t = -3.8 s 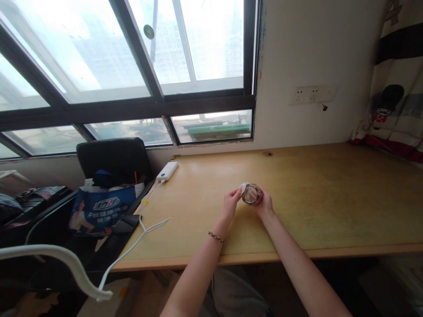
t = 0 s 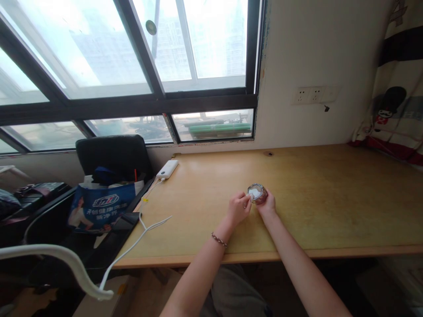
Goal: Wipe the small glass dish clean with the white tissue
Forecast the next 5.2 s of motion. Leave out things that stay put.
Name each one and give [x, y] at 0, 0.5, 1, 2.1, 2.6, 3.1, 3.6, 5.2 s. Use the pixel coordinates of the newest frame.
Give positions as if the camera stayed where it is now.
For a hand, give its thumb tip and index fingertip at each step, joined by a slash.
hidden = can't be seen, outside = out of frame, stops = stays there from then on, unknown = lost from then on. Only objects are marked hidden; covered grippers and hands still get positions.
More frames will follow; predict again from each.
small glass dish: hidden [252, 196] [250, 197] [250, 185] [249, 188] [248, 184] [288, 167] [297, 167]
white tissue: [254, 193] [252, 196] [241, 190] hidden [240, 205] [244, 203] [242, 195] [243, 188]
left hand: [252, 200]/[253, 203] [253, 201]/[256, 199] [243, 192]/[244, 195] unknown

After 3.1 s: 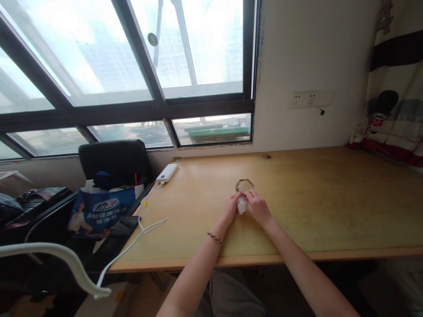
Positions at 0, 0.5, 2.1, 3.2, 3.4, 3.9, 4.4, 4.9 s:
small glass dish: [245, 187] [284, 169] [293, 170] stops
white tissue: [242, 205] [240, 198] [241, 191] [241, 195] [243, 196] [257, 191] [241, 188] [244, 190]
left hand: [243, 194]/[245, 197] [244, 196]/[241, 190] [235, 190]/[238, 190] [234, 192]/[236, 190] [235, 191]/[238, 188] [244, 196]/[247, 196] [239, 192]/[242, 191] [240, 193]/[242, 191]
right hand: [246, 198]/[244, 195] [283, 174]/[284, 174] [249, 194]/[249, 189] [255, 193]/[254, 185] [253, 193]/[252, 188] [264, 192]/[264, 183] [249, 201]/[246, 192] [253, 193]/[253, 191]

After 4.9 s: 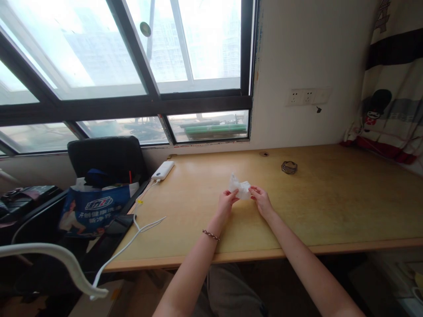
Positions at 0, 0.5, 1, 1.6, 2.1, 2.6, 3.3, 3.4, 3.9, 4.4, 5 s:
white tissue: [241, 188] [239, 183] [250, 187] [244, 188] [243, 189] [245, 192] [239, 191] [240, 191] [246, 197] [242, 192] [243, 194]
left hand: [237, 191]/[238, 188] [232, 188]/[232, 187] [252, 207]/[253, 200] [235, 189]/[238, 188] [238, 191]/[240, 189] [241, 194]/[242, 190] [233, 189]/[235, 186] [235, 190]/[237, 187] [244, 201]/[245, 196] [236, 189]/[238, 189] [241, 198]/[241, 193]
right hand: [250, 190]/[250, 188] [253, 189]/[256, 187] [262, 183]/[249, 183] [256, 186]/[251, 183] [255, 187]/[251, 183] [253, 190]/[253, 184] [248, 195]/[251, 185] [248, 196]/[250, 185] [251, 191]/[258, 180] [251, 187]/[249, 187] [247, 194]/[246, 193]

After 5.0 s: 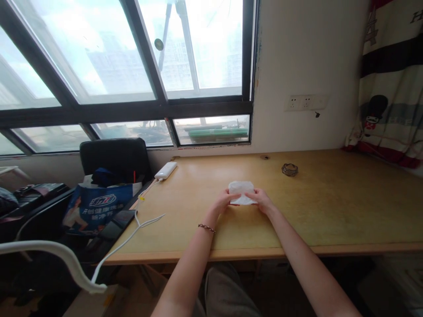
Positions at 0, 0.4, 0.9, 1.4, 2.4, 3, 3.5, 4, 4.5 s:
white tissue: [242, 192] [242, 191] [241, 193] [241, 191] [245, 191] [250, 191] [247, 198] [250, 196] [242, 188]
left hand: [240, 195]/[240, 192] [233, 185]/[237, 188] [242, 197]/[242, 190] unknown
right hand: [246, 192]/[245, 192] [246, 193]/[245, 193] [246, 190]/[245, 194] [249, 191]/[247, 190] [255, 192]/[257, 191] [256, 185]/[260, 183] [250, 188]/[253, 184] [257, 183]/[259, 183] [257, 182]/[240, 184]

